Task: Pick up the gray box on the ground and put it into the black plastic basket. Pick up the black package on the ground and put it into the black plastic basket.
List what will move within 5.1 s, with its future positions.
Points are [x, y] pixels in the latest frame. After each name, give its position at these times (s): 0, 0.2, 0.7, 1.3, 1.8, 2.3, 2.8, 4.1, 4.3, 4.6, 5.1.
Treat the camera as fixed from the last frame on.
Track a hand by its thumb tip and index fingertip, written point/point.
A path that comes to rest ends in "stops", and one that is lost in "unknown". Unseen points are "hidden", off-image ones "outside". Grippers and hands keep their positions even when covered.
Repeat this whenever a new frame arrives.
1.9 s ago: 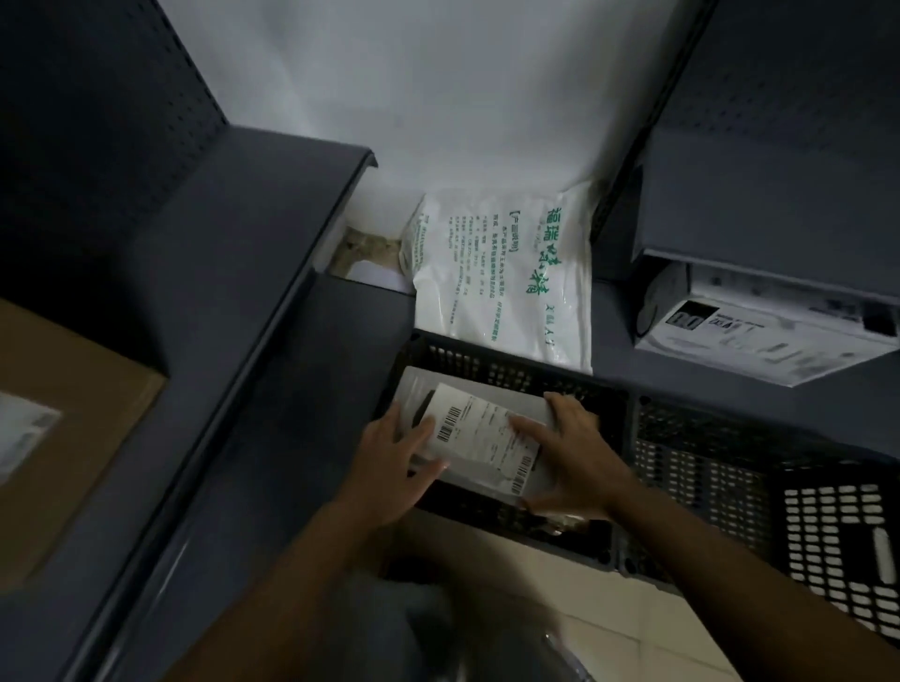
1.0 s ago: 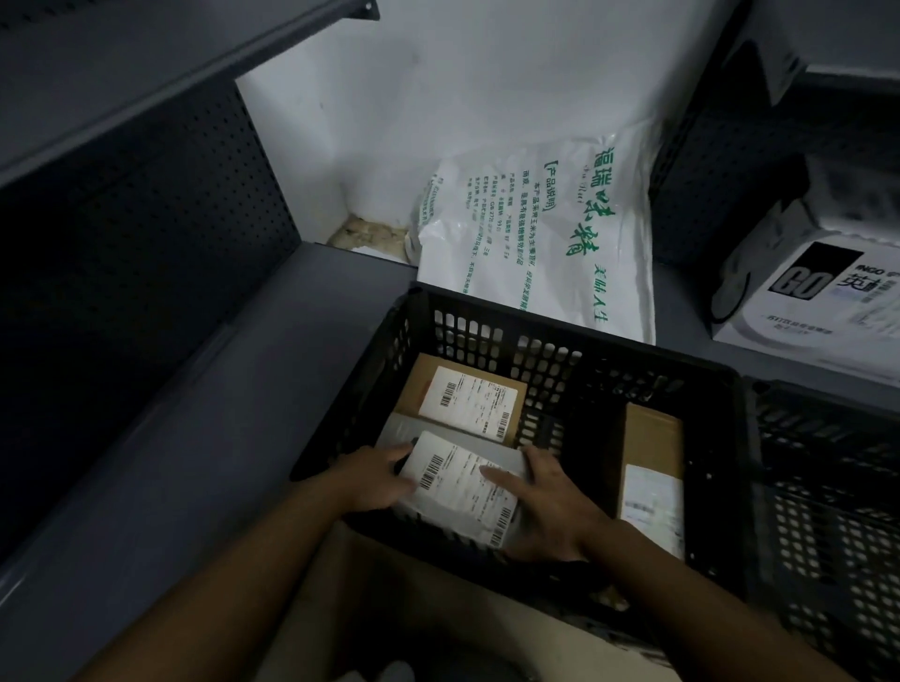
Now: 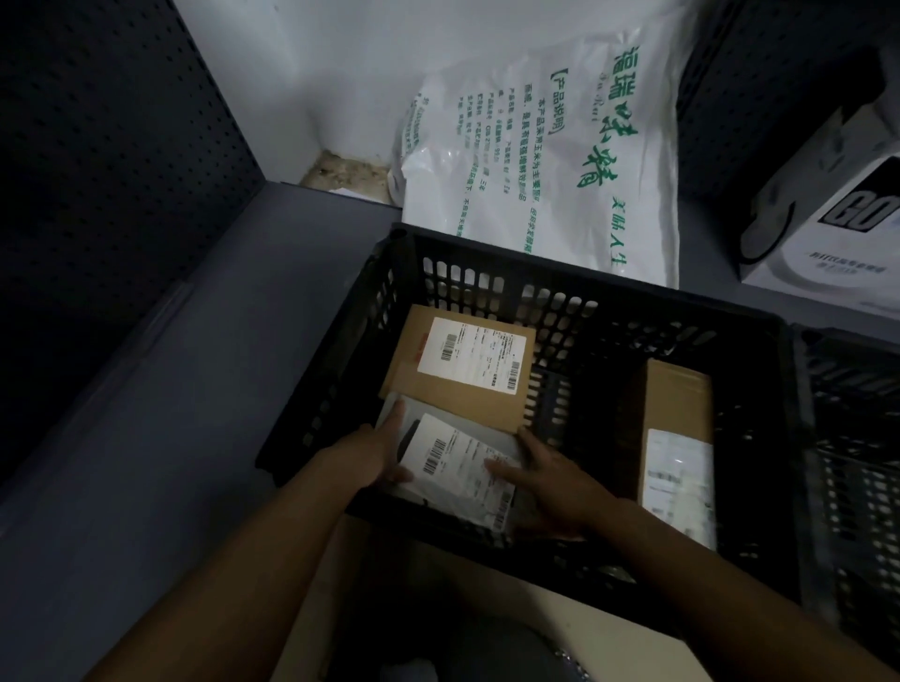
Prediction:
gray box with shipping label: [453, 468] [462, 478] [466, 478] [465, 478] [471, 482] [452, 483] [460, 485] [460, 485] [460, 485] hidden hidden
left hand: [419, 470]/[384, 390] [439, 412]/[400, 436] [420, 387]/[394, 435] [421, 392]/[414, 422] [418, 409]/[389, 430] [402, 460]/[388, 415] [399, 449]/[423, 386] outside unknown
right hand: [495, 515]/[487, 440] [506, 510]/[487, 443] [521, 506]/[535, 440] [509, 499]/[529, 446] [519, 491]/[530, 453] [510, 508]/[517, 439] [511, 467]/[528, 397] outside unknown

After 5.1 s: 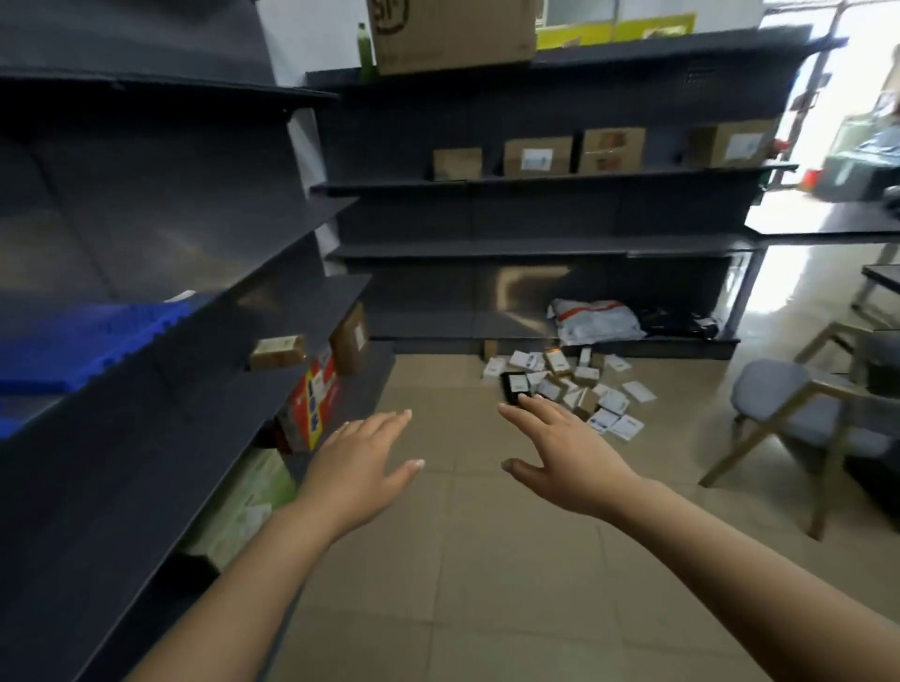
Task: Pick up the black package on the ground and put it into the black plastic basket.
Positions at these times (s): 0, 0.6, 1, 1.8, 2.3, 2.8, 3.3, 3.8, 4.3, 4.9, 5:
smaller black package with label: [517, 387] [517, 387] [517, 387] [517, 387] [517, 387] [517, 387] [515, 384] [510, 369] [519, 264] [500, 184] [489, 185]
larger black package with label: [534, 411] [534, 411] [534, 411] [534, 411] [534, 411] [534, 411] [535, 408] [538, 377] [537, 263] [522, 183] [513, 184]
left hand: [425, 452]/[413, 396] [520, 357]/[511, 336] [526, 299]/[523, 286] [523, 266]/[517, 262] [508, 293]/[499, 293] [516, 356]/[512, 352] [528, 392]/[511, 381] [525, 372]/[505, 365] [526, 271]/[517, 258] [515, 193]/[497, 179] [505, 195]/[486, 179]
right hand: [501, 457]/[498, 394] [591, 356]/[590, 327] [584, 304]/[584, 286] [559, 268]/[560, 261] [535, 293]/[540, 292] [540, 369]/[551, 370] [524, 402]/[547, 401] [531, 371]/[548, 366] [535, 256]/[549, 257] [515, 182]/[522, 174] [507, 184]/[509, 172]

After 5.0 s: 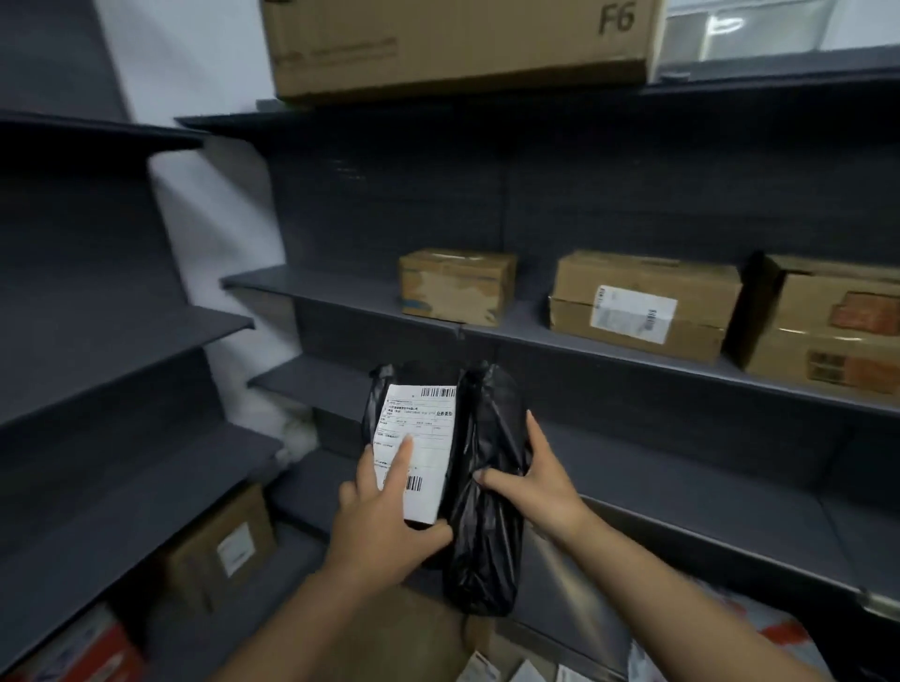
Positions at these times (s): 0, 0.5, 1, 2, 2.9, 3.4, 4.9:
smaller black package with label: [412, 447] outside hidden hidden hidden hidden hidden
larger black package with label: [487, 487] outside hidden hidden hidden hidden hidden
left hand: [447, 521]/[405, 427] outside unknown
right hand: [465, 476]/[504, 403] [70, 643]/[103, 539] unknown

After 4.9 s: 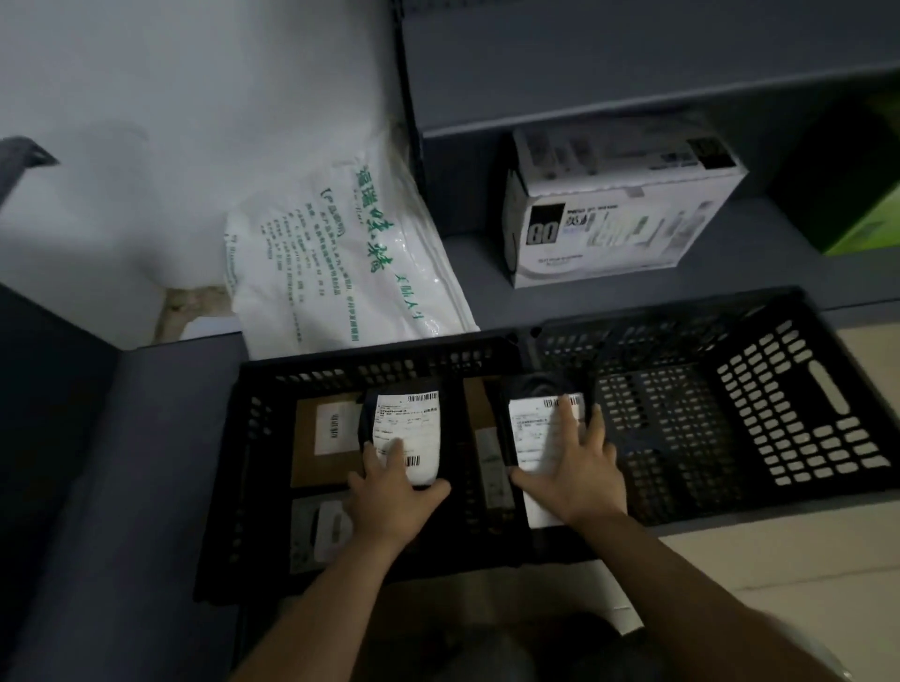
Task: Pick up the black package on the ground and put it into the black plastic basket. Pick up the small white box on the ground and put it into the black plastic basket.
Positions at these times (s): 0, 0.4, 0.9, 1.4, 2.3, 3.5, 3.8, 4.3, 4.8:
smaller black package with label: [405, 432] [427, 435] [443, 438] [443, 444] hidden hidden hidden hidden hidden
larger black package with label: [544, 453] [532, 459] [535, 451] [534, 452] [416, 449] [430, 440] [435, 456] [435, 456] hidden
left hand: [446, 480]/[396, 436] [461, 475]/[421, 438] [469, 476]/[441, 449] [452, 478]/[446, 452] [367, 501]/[350, 455] [366, 503]/[350, 454] [376, 474]/[356, 433] [446, 432]/[431, 391] unknown
right hand: [505, 465]/[567, 392] [501, 454]/[553, 394] [500, 452]/[551, 392] [502, 451]/[550, 393] [396, 462]/[426, 407] [431, 495]/[418, 438] [427, 483]/[418, 432] [450, 440]/[441, 401] unknown

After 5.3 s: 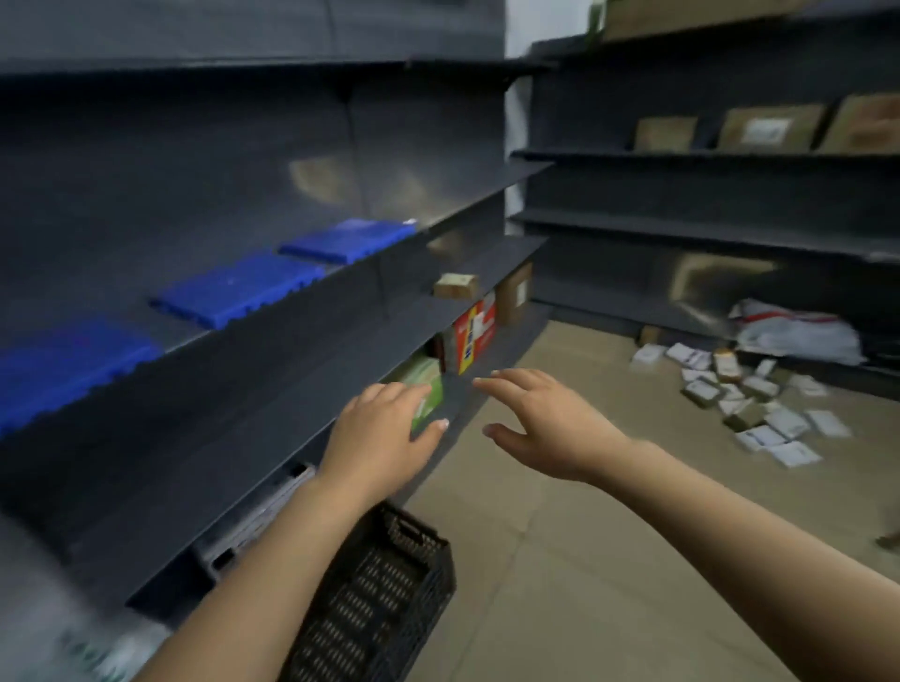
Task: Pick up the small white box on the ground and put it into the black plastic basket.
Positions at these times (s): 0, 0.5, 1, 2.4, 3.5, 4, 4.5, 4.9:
left hand: [445, 414]/[434, 376] [740, 332]/[720, 299] [720, 269]/[720, 252] [721, 217]/[725, 210] [726, 225]/[730, 222] [744, 247]/[751, 246] [744, 310]/[750, 309] [740, 363]/[749, 359]
right hand: [483, 423]/[470, 371] [789, 348]/[786, 302] [773, 290]/[773, 266] [757, 234]/[764, 229] [769, 236]/[778, 236] [779, 262]/[792, 266] [769, 333]/[786, 338] [741, 386]/[760, 397]

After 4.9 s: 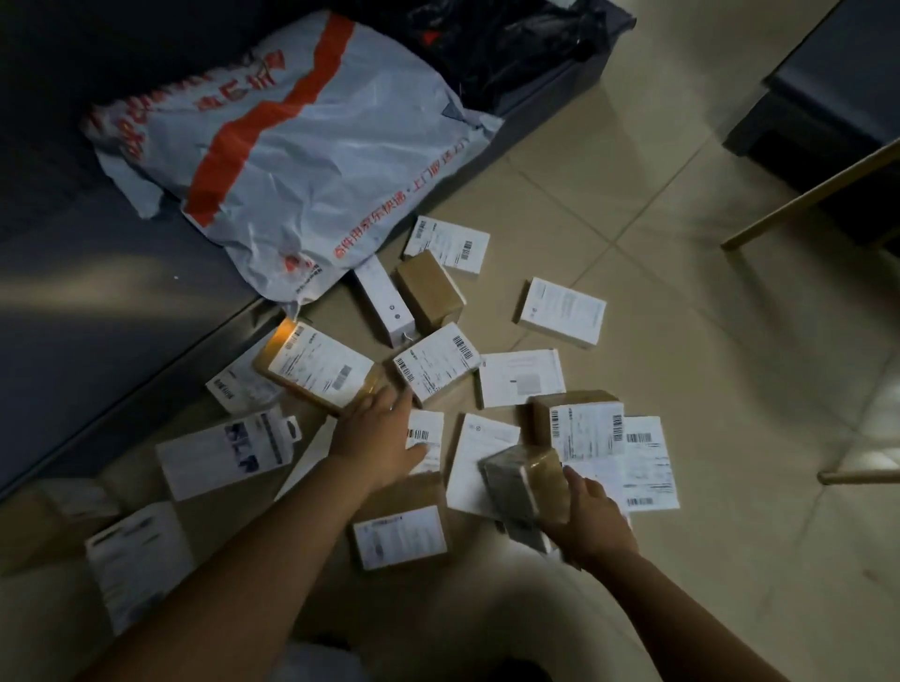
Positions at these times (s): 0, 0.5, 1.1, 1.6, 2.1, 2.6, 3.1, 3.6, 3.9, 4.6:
small white-labeled box: [437, 361] [437, 361] [450, 359] [413, 413] [415, 437] [420, 433] [457, 417] [873, 570] hidden hidden
small white-labeled box with brown sides: [526, 487] [525, 479] [512, 470] [498, 456] [510, 457] [506, 455] [535, 433] outside hidden hidden
left hand: [431, 439]/[410, 378] [445, 405]/[437, 343] [443, 400]/[420, 339] [379, 442]/[405, 371] [402, 414]/[450, 402] [457, 452]/[405, 377] [503, 445]/[444, 357] outside unknown
right hand: [525, 514]/[559, 468] [521, 496]/[571, 450] [518, 456]/[539, 438] [500, 440]/[527, 416] [483, 478]/[536, 423] [473, 484]/[520, 427] [496, 465]/[568, 408] outside unknown

